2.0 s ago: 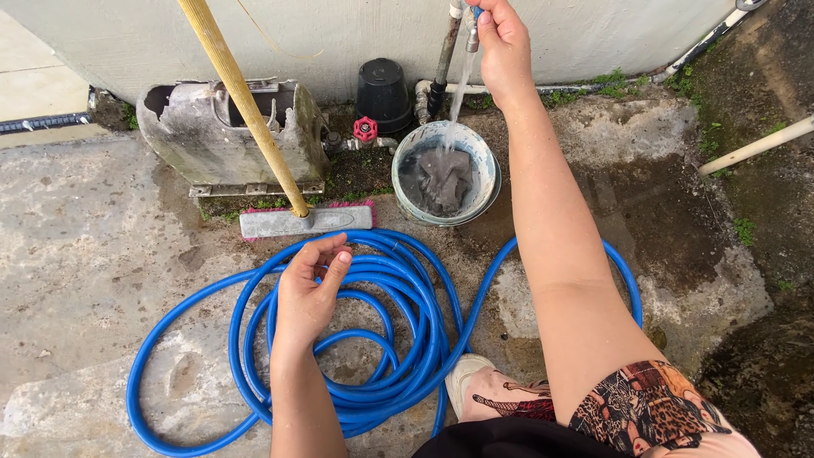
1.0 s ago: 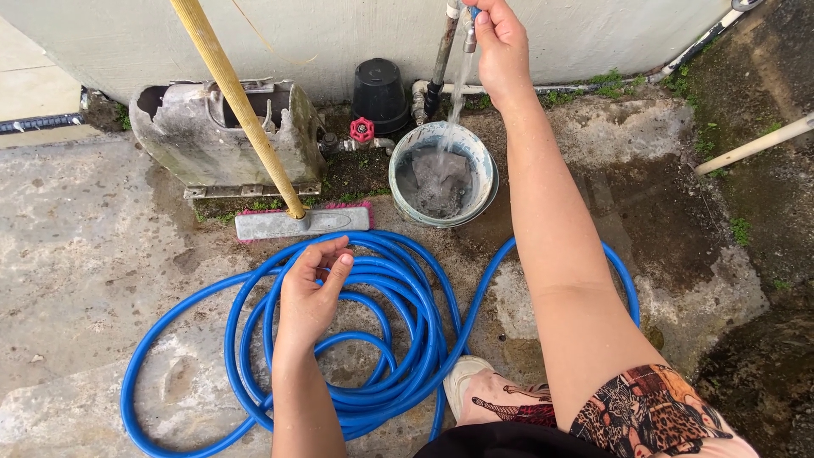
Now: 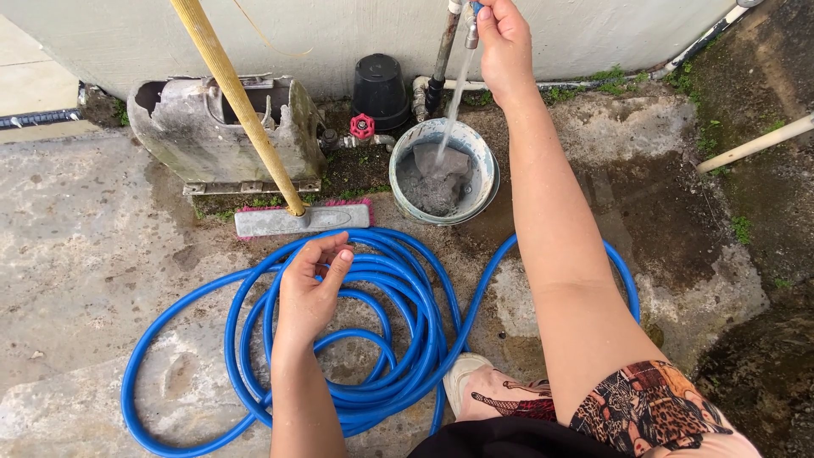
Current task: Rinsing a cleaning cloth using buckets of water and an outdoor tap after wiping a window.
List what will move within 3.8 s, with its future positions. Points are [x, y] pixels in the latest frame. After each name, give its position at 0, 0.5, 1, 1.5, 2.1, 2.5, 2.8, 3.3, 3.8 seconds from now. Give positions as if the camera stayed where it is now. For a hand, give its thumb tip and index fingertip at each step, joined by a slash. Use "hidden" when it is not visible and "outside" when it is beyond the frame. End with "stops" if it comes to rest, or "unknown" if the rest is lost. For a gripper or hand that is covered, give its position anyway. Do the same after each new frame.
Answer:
right hand: [485, 7]/outside [484, 8]/outside [484, 8]/outside [485, 7]/outside [483, 8]/outside [483, 8]/outside [484, 8]/outside [479, 10]/[476, 19] [468, 7]/[469, 1]

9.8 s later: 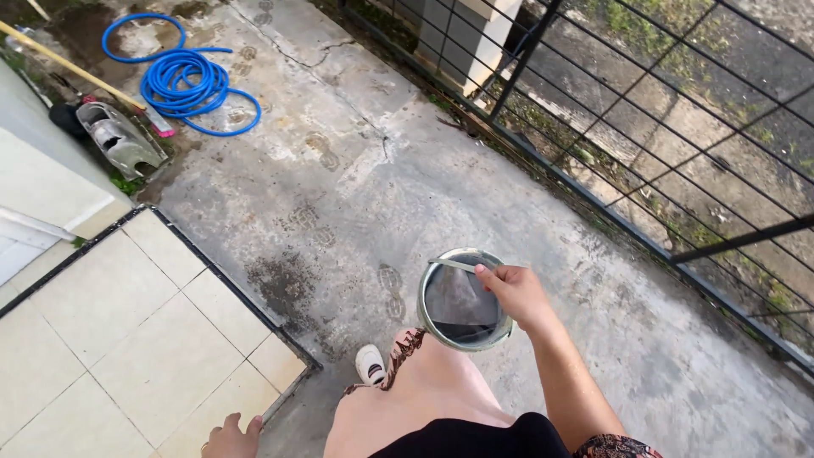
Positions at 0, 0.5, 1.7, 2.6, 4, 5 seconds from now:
pale blue bucket with grey cloth: [464, 300] outside outside outside hidden hidden
right hand: [477, 267]/[488, 293] [515, 438]/[532, 455] outside outside unknown

